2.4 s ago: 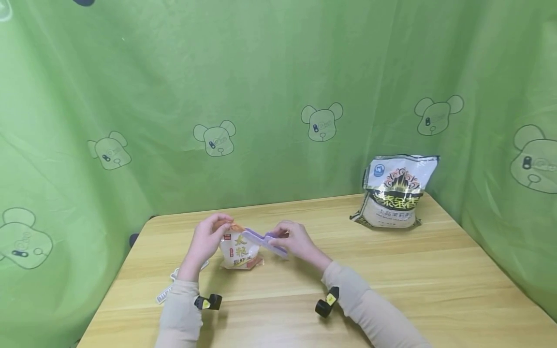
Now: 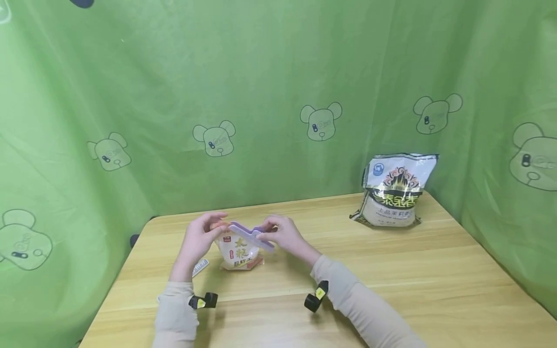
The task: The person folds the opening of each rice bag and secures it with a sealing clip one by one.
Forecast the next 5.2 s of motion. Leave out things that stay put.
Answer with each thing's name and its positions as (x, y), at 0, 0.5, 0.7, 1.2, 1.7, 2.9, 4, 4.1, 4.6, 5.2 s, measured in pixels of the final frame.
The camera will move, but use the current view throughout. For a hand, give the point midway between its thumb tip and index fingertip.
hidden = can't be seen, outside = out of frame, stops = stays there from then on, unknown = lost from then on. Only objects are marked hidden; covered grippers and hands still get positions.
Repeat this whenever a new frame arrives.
left hand: (241, 220) (233, 221) (230, 223) (230, 228) (230, 228) (231, 224) (245, 201) (250, 200) (280, 195) (307, 192)
right hand: (272, 232) (270, 232) (270, 232) (267, 230) (262, 229) (273, 224) (331, 210) (337, 209) (368, 202) (400, 194)

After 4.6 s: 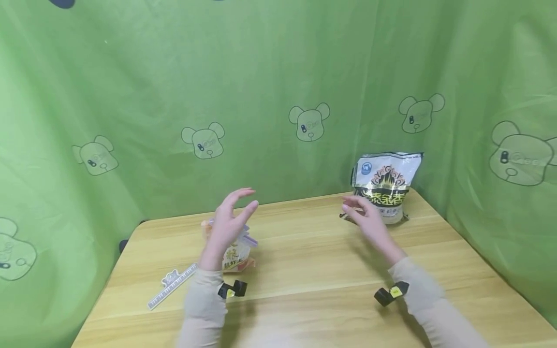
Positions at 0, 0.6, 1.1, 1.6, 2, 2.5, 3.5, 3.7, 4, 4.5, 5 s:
left hand: (269, 196) (296, 193) (315, 192) (331, 191) (342, 187) (354, 187) (371, 193) (375, 191) (375, 191) (373, 193) (369, 195)
right hand: (356, 201) (387, 192) (404, 187) (416, 186) (415, 188) (413, 190) unknown

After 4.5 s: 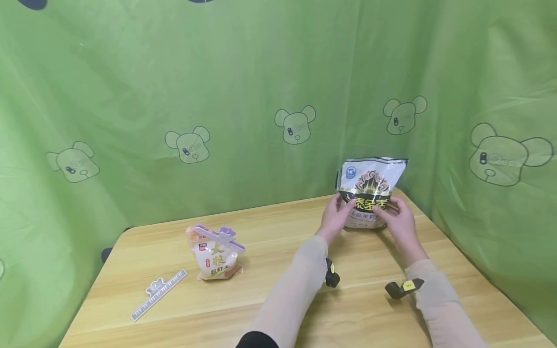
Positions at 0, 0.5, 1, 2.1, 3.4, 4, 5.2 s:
large rice bag with black and yellow label: (367, 194) (363, 195) (359, 197) (342, 201) (324, 209) (317, 212) (300, 220)
left hand: (359, 194) (355, 197) (350, 199) (336, 207) (319, 214) (311, 219) (296, 229)
right hand: (393, 200) (389, 202) (384, 204) (369, 209) (353, 215) (346, 219) (332, 228)

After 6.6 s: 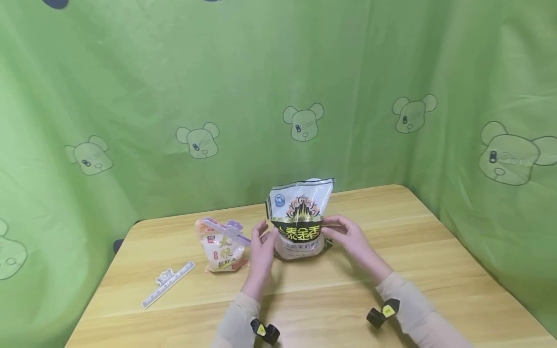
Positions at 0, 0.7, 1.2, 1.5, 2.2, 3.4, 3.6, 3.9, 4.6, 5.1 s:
left hand: (283, 222) (278, 207) (281, 199) (284, 199) (285, 204) (285, 200) (287, 200) (290, 199) (299, 190) (298, 193)
right hand: (336, 224) (336, 199) (313, 189) (305, 186) (298, 189) (300, 187) (301, 187) (303, 187) stops

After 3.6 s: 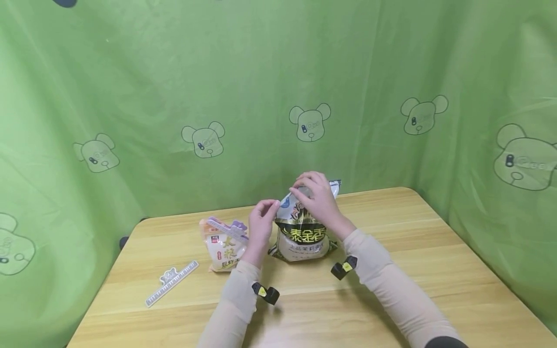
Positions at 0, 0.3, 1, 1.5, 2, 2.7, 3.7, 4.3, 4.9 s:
left hand: (292, 201) (295, 200) (305, 192) (303, 195) (296, 201) (291, 205) (292, 207) (285, 222) (267, 248)

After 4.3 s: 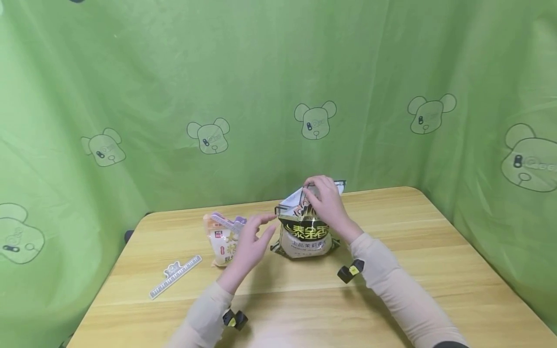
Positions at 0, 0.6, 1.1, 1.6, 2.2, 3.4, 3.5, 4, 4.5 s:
left hand: (289, 219) (270, 244) (241, 258) (217, 257) (200, 260) (188, 269) stops

